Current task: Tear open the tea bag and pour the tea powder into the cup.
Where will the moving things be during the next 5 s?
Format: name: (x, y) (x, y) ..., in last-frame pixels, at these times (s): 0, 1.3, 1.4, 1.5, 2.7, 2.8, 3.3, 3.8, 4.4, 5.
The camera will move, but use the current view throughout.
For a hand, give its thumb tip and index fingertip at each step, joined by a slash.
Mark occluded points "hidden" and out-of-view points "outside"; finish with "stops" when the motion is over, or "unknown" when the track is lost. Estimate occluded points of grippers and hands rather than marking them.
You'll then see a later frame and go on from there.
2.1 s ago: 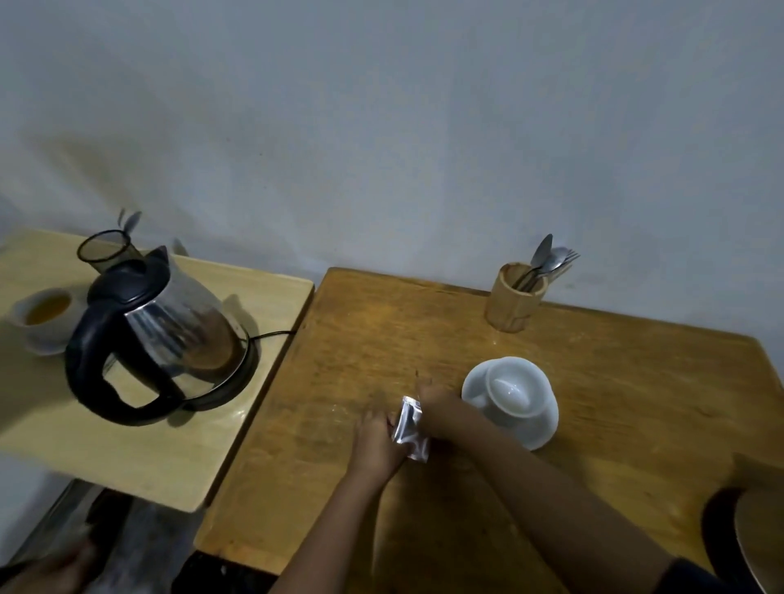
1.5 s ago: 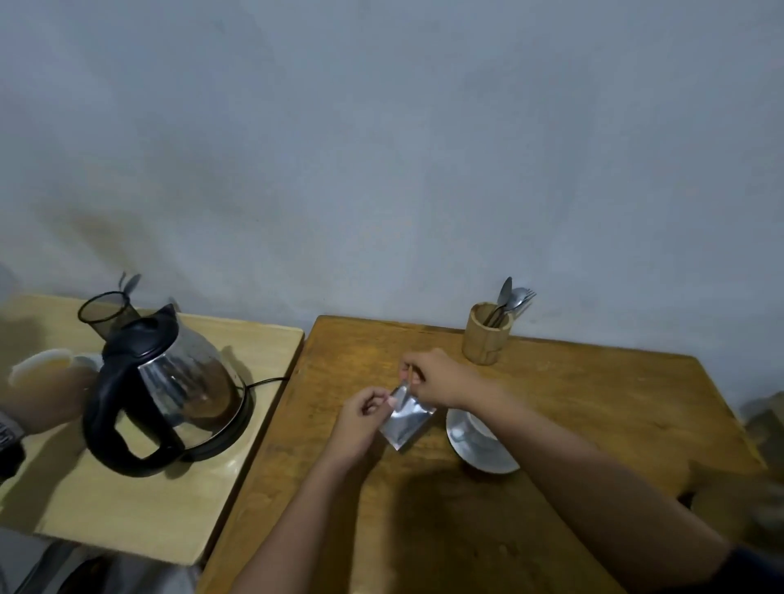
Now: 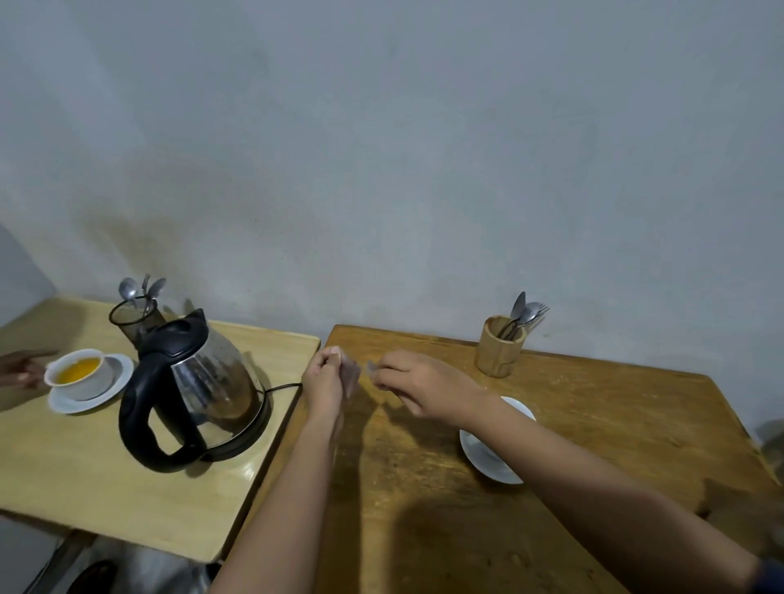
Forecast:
silver foil tea sachet: (348, 371) (403, 386) (426, 381) (448, 377) (518, 411) (517, 411) (510, 413) (506, 413) (507, 414) (475, 394)
narrow silver foil strip: (371, 369) (384, 481) stops
left hand: (336, 351)/(346, 365) (391, 362)/(397, 363) (414, 356)/(419, 359) (435, 356)/(441, 360) (507, 397)/(509, 399) (509, 400)/(509, 403) (503, 403)/(506, 406) (502, 408)/(502, 415) (502, 404)/(501, 410) (468, 395)/(469, 405)
right hand: (394, 385)/(377, 384) (393, 406)/(397, 403) (421, 396)/(423, 397) (451, 391)/(452, 395) (532, 396)/(528, 399) (529, 396)/(525, 398) (522, 406)/(522, 405) (523, 406)/(521, 412) (521, 407)/(527, 417) (489, 397)/(490, 394)

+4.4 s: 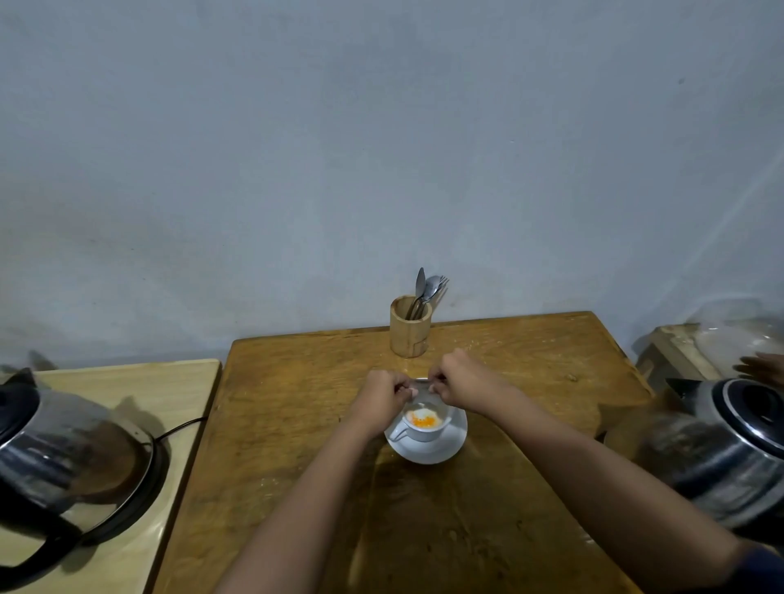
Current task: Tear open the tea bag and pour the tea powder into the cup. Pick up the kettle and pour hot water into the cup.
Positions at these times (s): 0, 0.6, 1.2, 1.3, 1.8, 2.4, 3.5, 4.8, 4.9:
silver foil tea sachet: (424, 396) (388, 385) (326, 470) (326, 478) (325, 486) (313, 482) stops
steel electric kettle with black handle: (708, 451) (708, 451) (708, 451) (708, 451) (708, 451) (708, 451) (700, 459) (522, 382) (512, 378)
left hand: (415, 389)/(415, 395) (378, 390)/(381, 401) (305, 481)/(310, 480) (305, 489)/(310, 480) (312, 506)/(308, 481) (366, 441)/(365, 432) (403, 424)/(403, 424) (398, 415)/(407, 413) (397, 415)/(405, 412)
right hand: (433, 388)/(439, 397) (400, 387)/(399, 384) (341, 472)/(341, 464) (340, 484)/(336, 472) (341, 499)/(334, 493) (470, 383)/(467, 373) outside (539, 300)/(562, 330) (519, 300)/(541, 328)

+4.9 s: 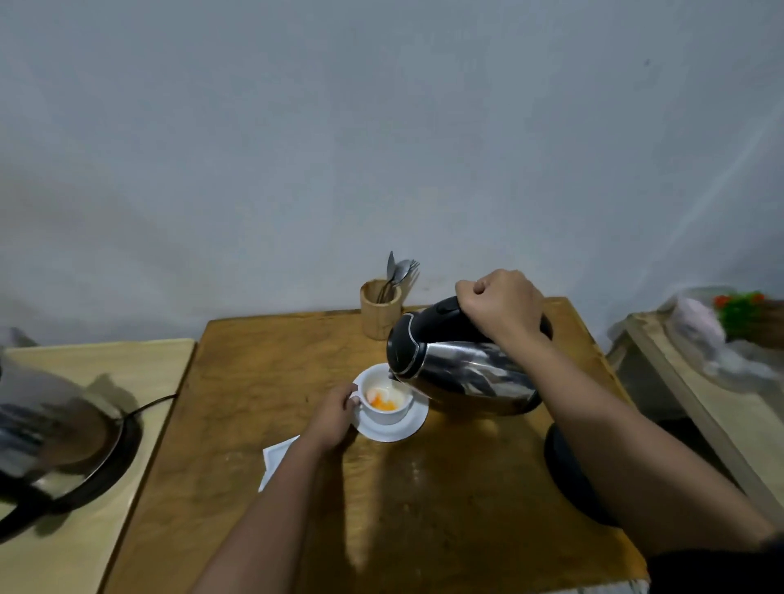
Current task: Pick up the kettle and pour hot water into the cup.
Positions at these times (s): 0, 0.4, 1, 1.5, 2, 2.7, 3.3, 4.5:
steel electric kettle with black handle: (466, 361) (461, 354) (463, 353) (466, 353) (468, 352) (471, 346) (472, 342) (479, 342)
right hand: (469, 285)/(485, 313) (436, 279)/(456, 306) (431, 280)/(451, 307) (431, 281)/(451, 307) (434, 283)/(455, 308) (430, 276)/(452, 302) stops

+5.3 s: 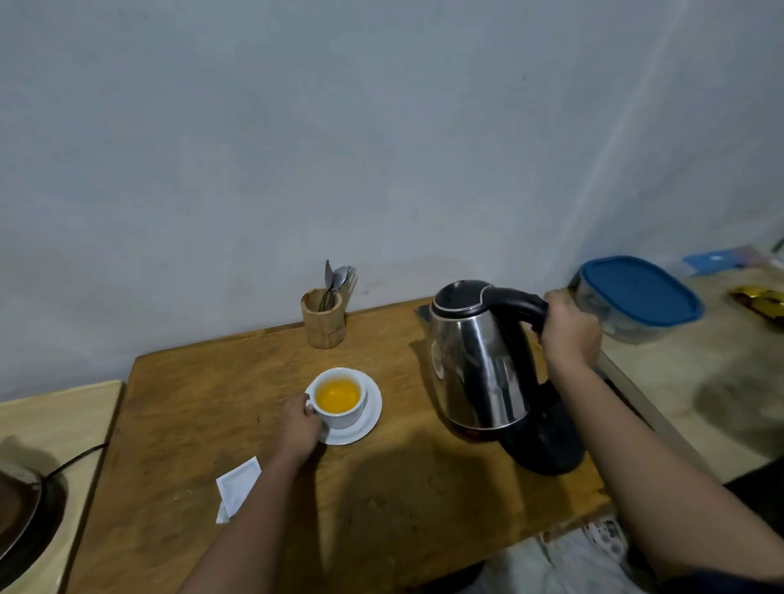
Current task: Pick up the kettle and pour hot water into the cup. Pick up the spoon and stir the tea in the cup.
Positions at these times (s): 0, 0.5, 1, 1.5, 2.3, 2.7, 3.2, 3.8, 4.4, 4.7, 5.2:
steel electric kettle with black handle: (478, 358) (558, 383) (563, 392) (563, 392) (581, 388) stops
metal spoon: (328, 287) (328, 287) (328, 287) (328, 287) (328, 287) (326, 283) (326, 281) (315, 292) (353, 374) (335, 381) (338, 387)
right hand: (558, 295)/(550, 318) (675, 388)/(648, 405) (689, 423)/(664, 433) (683, 410)/(648, 405) (359, 313)/(350, 311) (316, 301)/(317, 303) (324, 297)/(319, 306) (336, 286)/(340, 291) (360, 350)/(360, 360) (333, 367)/(334, 368) (327, 368)/(329, 374)

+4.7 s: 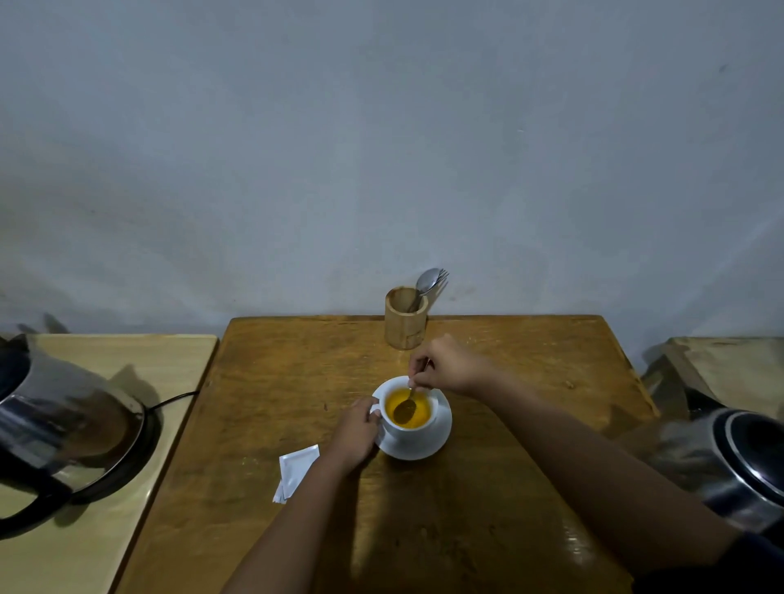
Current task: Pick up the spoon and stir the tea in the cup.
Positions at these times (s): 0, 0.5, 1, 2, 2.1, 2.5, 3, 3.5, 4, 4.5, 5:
right hand: (412, 381)/(412, 382) (405, 380)/(405, 387) (406, 364)/(405, 369) (406, 369)/(406, 374) (410, 373)/(410, 374) (395, 378)/(395, 381) (411, 385)/(409, 385) (408, 372)/(409, 376) (397, 383)/(399, 389) (410, 385)/(415, 391) (409, 374)/(412, 381)

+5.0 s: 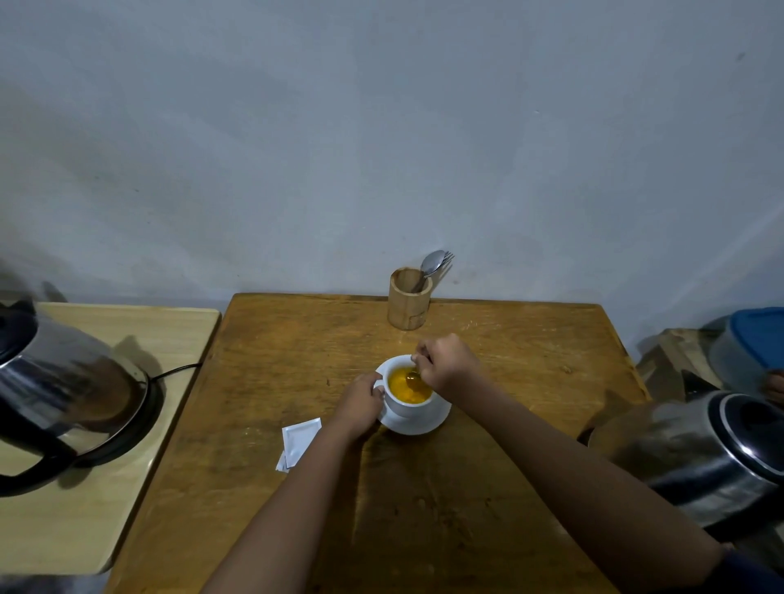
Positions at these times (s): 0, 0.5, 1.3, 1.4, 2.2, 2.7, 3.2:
metal spoon: (416, 375) (408, 374) (419, 362) (422, 359) (483, 354) (474, 405) (470, 399)
right hand: (414, 351)/(416, 358) (408, 351)/(410, 359) (423, 356)/(424, 360) (428, 357)/(429, 357) (518, 370)/(513, 364) (482, 429)/(479, 428) (468, 429)/(470, 431)

